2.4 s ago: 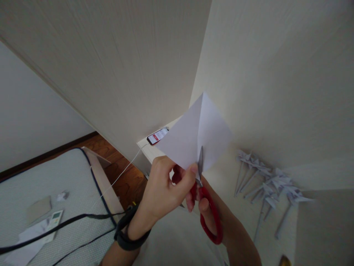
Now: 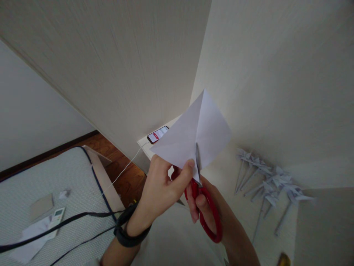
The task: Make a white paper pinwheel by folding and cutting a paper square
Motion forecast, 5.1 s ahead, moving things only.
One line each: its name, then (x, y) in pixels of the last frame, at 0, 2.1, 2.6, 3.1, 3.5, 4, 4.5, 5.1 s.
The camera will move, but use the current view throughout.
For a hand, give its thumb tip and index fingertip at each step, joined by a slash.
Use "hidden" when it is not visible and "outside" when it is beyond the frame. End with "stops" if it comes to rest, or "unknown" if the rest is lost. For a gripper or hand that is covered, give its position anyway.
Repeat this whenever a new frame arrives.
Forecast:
creased white paper square: (196, 134) (203, 138) (203, 138) (203, 139) (202, 138) (200, 136) (199, 136) (196, 138)
right hand: (196, 197)/(190, 204) (197, 189)/(180, 188) (197, 190)/(180, 190) (198, 190)/(184, 198) (195, 187)/(184, 197) (194, 187)/(189, 200) (193, 188)/(189, 200) (193, 190)/(188, 199)

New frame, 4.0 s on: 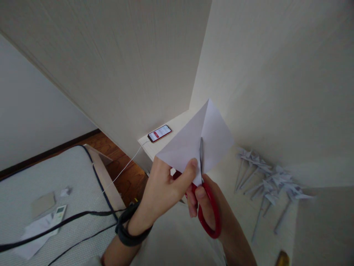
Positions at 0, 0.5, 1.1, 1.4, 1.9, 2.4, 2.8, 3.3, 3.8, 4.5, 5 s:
creased white paper square: (201, 134) (201, 134) (197, 136) (194, 137) (172, 140) (191, 169) (211, 144) (210, 146) (216, 144) (217, 143) (217, 138)
red-handled scissors: (201, 181) (202, 181) (201, 182) (198, 184) (194, 195) (251, 163) (277, 166) (278, 171) (273, 172) (280, 176) (246, 185)
left hand: (190, 159)/(189, 161) (190, 159)/(188, 157) (190, 156)/(189, 155) (185, 153)/(187, 161) (161, 147)/(158, 140) (187, 171)/(190, 165) (193, 167)/(184, 153) (210, 169)/(201, 187) (208, 169)/(199, 189) (210, 165)/(202, 187) (211, 160)/(206, 181)
right hand: (196, 185)/(190, 198) (194, 186)/(190, 198) (194, 188)/(189, 197) (192, 189)/(187, 198) (191, 197)/(196, 206) (213, 175)/(225, 172) (229, 160)/(244, 163) (229, 165)/(242, 167) (227, 166)/(238, 169) (240, 167)/(251, 172) (228, 180)/(224, 167)

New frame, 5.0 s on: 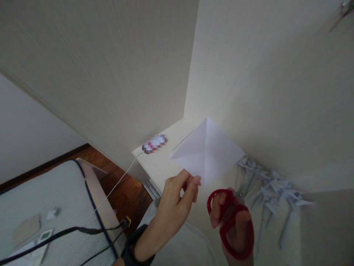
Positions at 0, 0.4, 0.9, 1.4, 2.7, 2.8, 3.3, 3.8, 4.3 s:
creased white paper square: (205, 151) (188, 139) (181, 135) (184, 137) (186, 142) (185, 142) (184, 142) (182, 142) (181, 143)
red-handled scissors: (237, 201) (211, 195) (194, 195) (186, 198) (183, 197) (184, 198) (185, 196) stops
left hand: (199, 176)/(195, 199) (183, 168)/(179, 190) (176, 165)/(176, 184) (177, 168)/(176, 189) (177, 171)/(174, 196) (178, 171)/(174, 196) (178, 171)/(173, 194) (177, 171)/(174, 196) (175, 172)/(175, 195)
right hand: (218, 196)/(215, 181) (195, 197)/(193, 183) (197, 221)/(178, 216) (179, 219)/(173, 208) (184, 215)/(171, 210) (184, 215)/(171, 210) (182, 212)/(172, 209) (178, 210)/(174, 211) (180, 215)/(173, 214)

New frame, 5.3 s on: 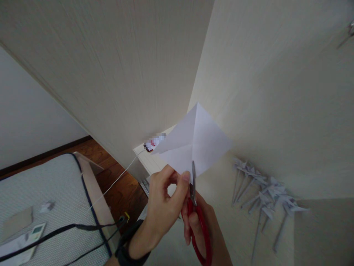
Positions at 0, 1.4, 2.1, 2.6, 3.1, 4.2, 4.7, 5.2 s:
creased white paper square: (192, 143) (192, 147) (191, 147) (193, 150) (197, 153) (197, 152) (198, 154) (200, 155)
left hand: (184, 171)/(184, 189) (182, 171)/(179, 194) (182, 171)/(181, 192) (183, 173)/(181, 194) (190, 174)/(185, 199) (187, 174)/(182, 201) (188, 175)/(184, 204) (190, 176)/(187, 202)

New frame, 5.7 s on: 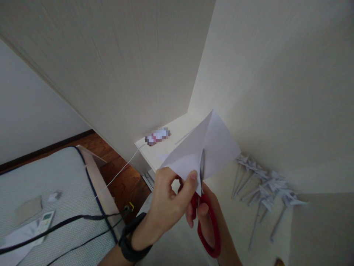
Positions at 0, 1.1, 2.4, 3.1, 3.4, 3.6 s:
creased white paper square: (202, 147) hidden (194, 164) (197, 144) (190, 134) (181, 130)
red-handled scissors: (201, 191) (198, 192) (241, 169) (242, 174) (221, 179) (211, 181)
right hand: (203, 207)/(190, 207) (196, 204)/(187, 206) (206, 180)/(217, 183) (235, 184)/(220, 187) (222, 198)/(204, 190) (212, 195)/(201, 195)

